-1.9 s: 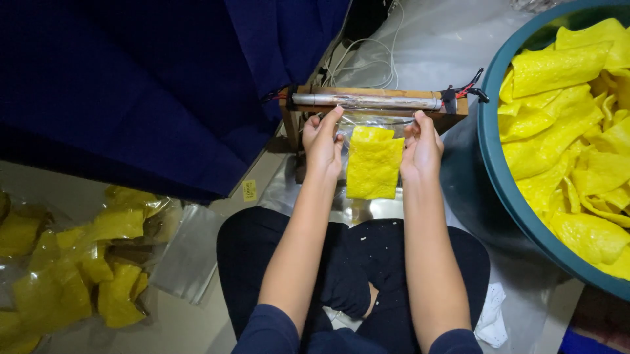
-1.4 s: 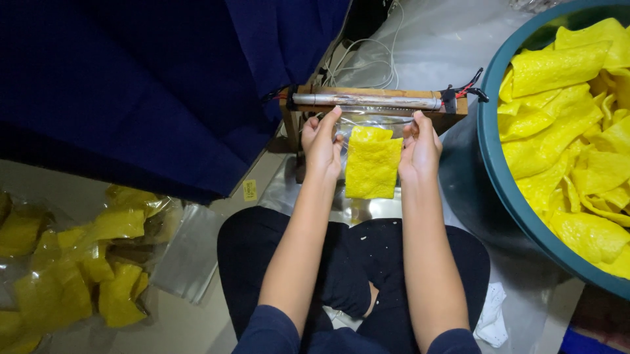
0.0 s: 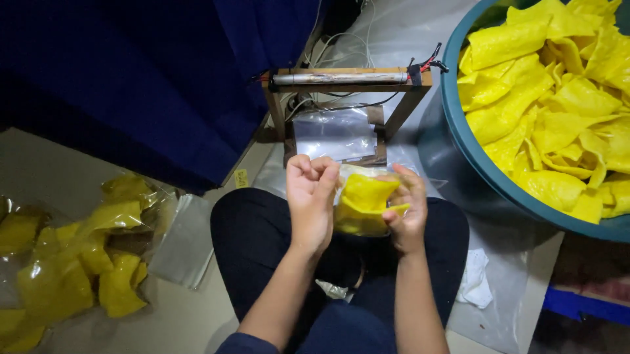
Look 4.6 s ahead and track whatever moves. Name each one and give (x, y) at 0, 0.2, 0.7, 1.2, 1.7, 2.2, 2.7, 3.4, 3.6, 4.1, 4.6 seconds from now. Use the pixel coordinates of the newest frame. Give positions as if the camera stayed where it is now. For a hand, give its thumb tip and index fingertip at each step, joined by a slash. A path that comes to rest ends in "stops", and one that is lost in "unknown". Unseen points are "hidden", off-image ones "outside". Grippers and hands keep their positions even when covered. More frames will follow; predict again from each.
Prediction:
clear bag of yellow crackers: (366, 202) (370, 202) (270, 204) (221, 219) (166, 236) stops
clear plastic bag: hidden hidden hidden (353, 187) (382, 194) (407, 189) (425, 163) (407, 177) (429, 191) (430, 212) (441, 230)
flat square yellow cracker: hidden hidden hidden hidden hidden (521, 171) (464, 163) (401, 173) (421, 188) (424, 211) (434, 233)
bumpy square yellow cracker: hidden hidden hidden hidden hidden hidden hidden hidden hidden (589, 200) (603, 151)
left hand: (335, 165)/(308, 170) (371, 201)/(352, 166) (282, 198)/(250, 174) (348, 193)/(337, 189) (384, 184)/(379, 179) (378, 156)/(382, 156) (413, 148)/(418, 130) (405, 176)/(398, 146) (390, 203)/(406, 178) (405, 227)/(404, 198) (411, 249)/(416, 216)
right hand: (384, 216)/(401, 166) (397, 219)/(408, 169) (419, 220)/(418, 169) (457, 219)/(450, 184) (382, 195)/(386, 186) (506, 149)/(540, 130) (496, 171)/(507, 158) (413, 195)/(417, 188) (476, 179)/(472, 173) (603, 191)/(590, 179) outside

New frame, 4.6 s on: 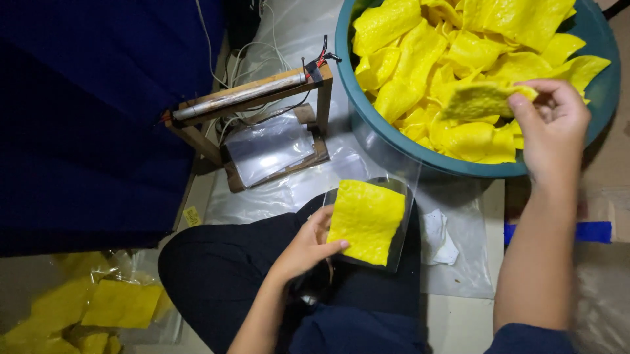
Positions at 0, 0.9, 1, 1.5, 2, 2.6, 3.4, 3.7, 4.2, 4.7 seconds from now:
clear plastic bag: (372, 216) (367, 207) (364, 210) (339, 208) (302, 199) (280, 188) (264, 143) stops
flat square yellow cracker: (366, 221) (355, 222) (352, 224) (336, 213) hidden hidden hidden hidden hidden hidden
bumpy square yellow cracker: (484, 101) (369, 199) (367, 202) (340, 205) (303, 202) (280, 190) (266, 144) stops
left hand: (348, 244)/(348, 209) (341, 232)/(337, 201) (344, 237)/(338, 202) (334, 237)/(313, 200) (264, 196)/(262, 194) (250, 197)/(253, 191) (230, 111)/(218, 128) stops
right hand: (515, 95)/(523, 87) (409, 175)/(393, 179) (388, 196)/(401, 190) (370, 174)/(378, 162) (357, 173)/(361, 174) (324, 173)/(318, 170) (289, 90)/(294, 100) (288, 88)/(293, 98) (289, 89)/(293, 96) (291, 93)/(298, 100)

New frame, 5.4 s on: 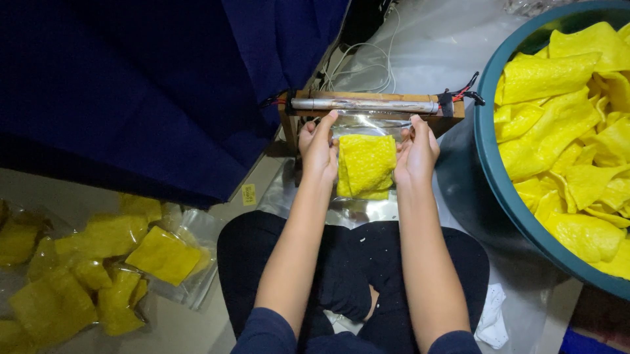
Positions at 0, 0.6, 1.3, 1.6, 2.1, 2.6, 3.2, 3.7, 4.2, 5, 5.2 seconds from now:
clear plastic bag: (367, 161) (365, 161) (383, 217) (371, 250) (395, 255) (395, 258) (99, 337) stops
bumpy square yellow cracker: (369, 163) (367, 163) (386, 225) (375, 267) (401, 273) (399, 270) outside stops
clear plastic bag: hidden hidden hidden hidden hidden hidden hidden (368, 209) (395, 241) (369, 213) (382, 241)
left hand: (337, 114)/(315, 126) (333, 115)/(312, 127) (394, 215)/(358, 210) (357, 217)/(313, 219) (388, 235)/(369, 204) (384, 240)/(370, 214) (355, 210)/(336, 201) (356, 214)/(347, 214) (388, 228)/(383, 228) (368, 216)/(374, 218) (372, 222)/(380, 219)
right hand: (413, 116)/(414, 125) (410, 115)/(409, 122) (398, 194)/(401, 204) (499, 227)/(451, 205) (401, 251)/(441, 212) (405, 248)/(428, 233) (468, 276)/(473, 231) (459, 263)/(456, 234) (396, 248)/(404, 233) (511, 131)/(513, 92) (533, 114)/(530, 100)

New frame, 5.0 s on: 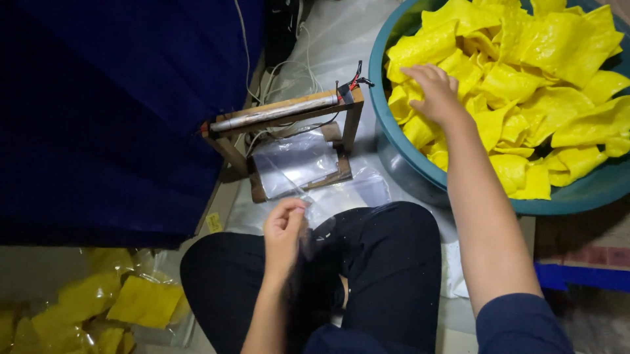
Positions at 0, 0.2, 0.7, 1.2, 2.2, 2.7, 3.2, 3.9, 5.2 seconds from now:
clear plastic bag: (300, 206) (315, 227) (349, 212) (356, 224) (369, 235) (369, 217) (376, 243) (347, 252) (324, 218)
small curled yellow cracker: (408, 98) (410, 94) (373, 199) (353, 213) (361, 203) (359, 198) (351, 231) (330, 252) (320, 225)
long curved yellow cracker: (421, 51) (421, 51) (421, 51) (421, 51) (425, 50) (393, 103) (376, 209) (350, 244) (330, 220)
left hand: (300, 209)/(305, 209) (301, 213)/(310, 209) (348, 198)/(342, 173) (386, 254)/(390, 215) (352, 236)/(348, 185) (353, 241)/(340, 180) (367, 269)/(348, 198) (347, 272)/(318, 197) (304, 210)/(296, 202)
right hand: (412, 104)/(401, 71) (420, 84)/(414, 74) (382, 194)/(392, 186) (366, 224)/(375, 207) (426, 51)/(452, 22) (426, 80)/(439, 55) (417, 190)/(388, 181) (344, 247)/(349, 240) (352, 203)/(359, 203)

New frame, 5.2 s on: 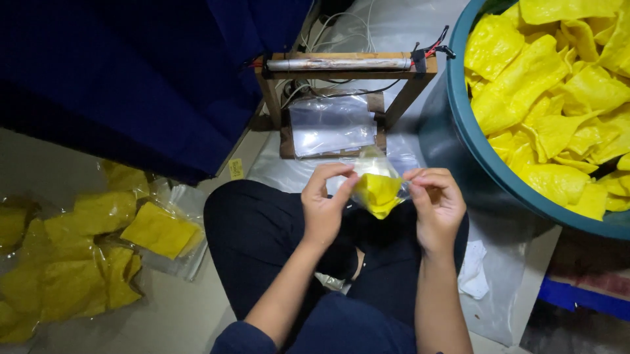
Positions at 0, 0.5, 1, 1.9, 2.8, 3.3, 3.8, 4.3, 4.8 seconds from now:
clear plastic bag: (377, 190) (365, 189) (360, 168) (352, 123) (351, 124) (352, 121) (353, 122) (370, 163) (377, 205)
small curled yellow cracker: (374, 197) (361, 193) (357, 170) hidden hidden hidden hidden hidden hidden
long curved yellow cracker: (379, 194) (363, 190) (358, 165) (350, 123) (349, 125) (351, 123) (351, 124) (370, 160) (375, 211)
left hand: (358, 177)/(352, 166) (336, 178)/(340, 167) (328, 146)/(329, 141) (319, 76)/(300, 91) (322, 77)/(300, 92) (322, 73)/(301, 89) (322, 73)/(300, 90) (385, 164)/(350, 159) (343, 164)/(319, 169)
right hand: (410, 182)/(417, 183) (416, 179)/(415, 173) (404, 140)/(407, 145) (392, 70)/(392, 79) (392, 76)/(393, 85) (395, 74)/(394, 81) (395, 74)/(395, 82) (390, 165)/(388, 166) (395, 218)/(412, 163)

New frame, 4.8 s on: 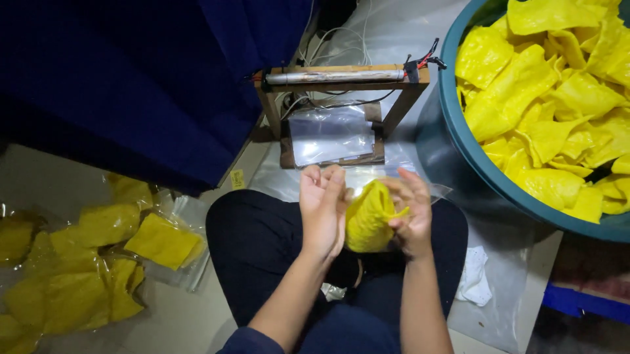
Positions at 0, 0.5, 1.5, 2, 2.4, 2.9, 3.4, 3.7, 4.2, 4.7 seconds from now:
clear plastic bag: (374, 211) (377, 216) (89, 227) (89, 227) (89, 227) (89, 227) (89, 227) (89, 227) (89, 227) hidden
long curved yellow cracker: (372, 216) (373, 219) (89, 227) (89, 227) (89, 227) (89, 227) (89, 227) (89, 227) (89, 227) hidden
clear plastic bag: hidden hidden (360, 184) (380, 190) (382, 200) (379, 205) (379, 211) (380, 214) (378, 216) (329, 197)
large long yellow cracker: (510, 93) (510, 93) (510, 93) (510, 93) (513, 92) (570, 82) (546, 107) (542, 108) (515, 127) (523, 129)
yellow cracker piece: hidden hidden hidden hidden hidden hidden hidden hidden (452, 156) (391, 173)
left hand: (339, 172)/(317, 177) (378, 206)/(363, 178) (345, 189)/(337, 192) (372, 191)/(362, 186) (333, 178)/(336, 175) (340, 188)/(344, 189) (345, 191)/(350, 191) (346, 195)/(351, 195) (345, 196)/(349, 197) (315, 190)/(315, 186)
right hand: (391, 223)/(406, 169) (402, 218)/(404, 187) (453, 231)/(451, 200) (397, 211)/(402, 196) (510, 151)/(500, 97) (612, 67)/(627, 64) (538, 114)/(562, 101) (536, 113)/(564, 103) (545, 119)/(553, 114) (409, 169)/(402, 150)

